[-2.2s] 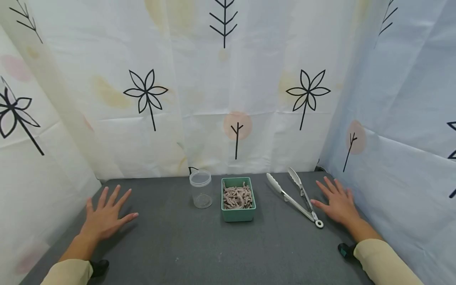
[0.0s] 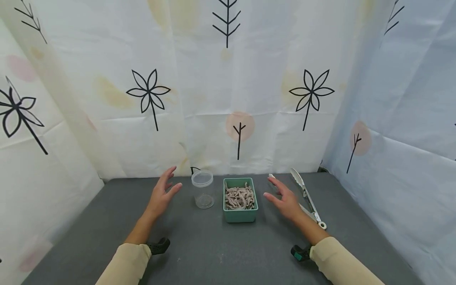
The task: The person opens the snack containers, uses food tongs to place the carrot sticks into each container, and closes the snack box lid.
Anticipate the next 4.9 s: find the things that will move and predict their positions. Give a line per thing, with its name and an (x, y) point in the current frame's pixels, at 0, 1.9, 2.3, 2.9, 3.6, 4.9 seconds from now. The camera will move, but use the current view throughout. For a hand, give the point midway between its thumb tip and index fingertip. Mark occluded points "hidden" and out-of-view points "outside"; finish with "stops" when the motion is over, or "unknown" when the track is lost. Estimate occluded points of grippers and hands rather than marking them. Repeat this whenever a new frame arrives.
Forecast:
clear plastic jar: (203, 193) (205, 192) (208, 190) (212, 195) stops
round clear plastic lid: (202, 178) (203, 177) (206, 175) (210, 180) stops
left hand: (175, 177) (202, 181) (204, 181) (208, 185) stops
right hand: (266, 187) (252, 198) unknown

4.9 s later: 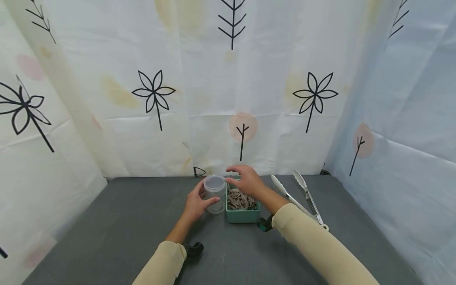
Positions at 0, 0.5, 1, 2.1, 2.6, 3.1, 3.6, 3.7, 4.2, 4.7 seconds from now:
right hand: (224, 177) (211, 183) (208, 184) (209, 181) stops

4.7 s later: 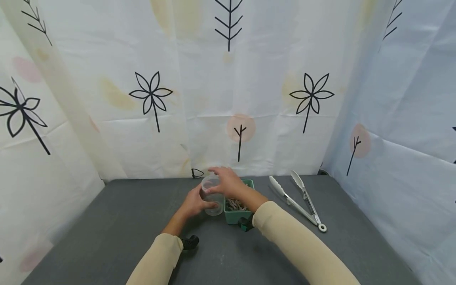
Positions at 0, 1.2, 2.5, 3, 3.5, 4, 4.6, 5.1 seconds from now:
round clear plastic lid: (211, 183) (211, 183) (211, 183) (212, 181) (218, 176) (233, 174) (246, 179) (261, 187)
right hand: (205, 181) (205, 183) (205, 183) (207, 181) (213, 177) (225, 175) (243, 180) (256, 189)

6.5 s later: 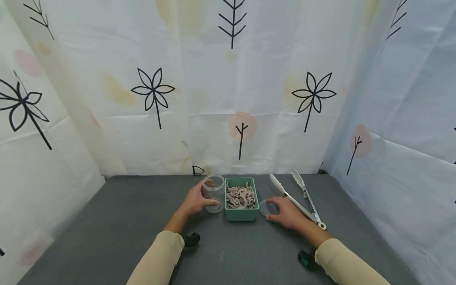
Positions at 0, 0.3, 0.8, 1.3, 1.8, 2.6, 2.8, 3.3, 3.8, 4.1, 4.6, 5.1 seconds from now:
white and metal food tongs: (299, 199) (299, 199) (299, 199) (299, 199) (299, 199) (299, 200) (298, 200) (301, 199) (304, 194) (306, 188) (306, 177) (297, 166)
right hand: (266, 211) (267, 212) (276, 211) (287, 209) (296, 206) (307, 209) (309, 209) (318, 210) (326, 199) (329, 188) (325, 173) (318, 159)

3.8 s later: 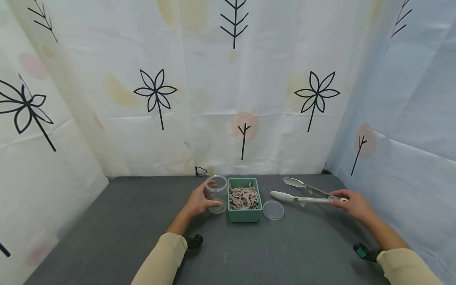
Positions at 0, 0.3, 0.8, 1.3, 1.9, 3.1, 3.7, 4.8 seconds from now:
white and metal food tongs: (309, 196) (311, 190) (310, 178) (301, 167) (283, 165) (265, 183) (260, 181) (257, 183)
right hand: (330, 200) (333, 189) (329, 173) (322, 159) (302, 158) (275, 168) (263, 167) (254, 180)

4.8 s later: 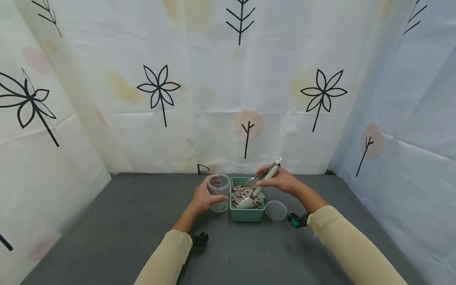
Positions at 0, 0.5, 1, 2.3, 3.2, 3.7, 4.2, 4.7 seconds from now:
white and metal food tongs: (261, 183) (264, 181) (269, 179) (272, 172) (274, 167) (273, 162) (264, 155) (252, 154)
bunch of pale brown sticks: hidden hidden hidden (248, 190) (247, 182) (246, 174) (235, 168) (225, 165)
right hand: (257, 179) (261, 177) (265, 176) (269, 170) (272, 162) (271, 156) (262, 149) (252, 148)

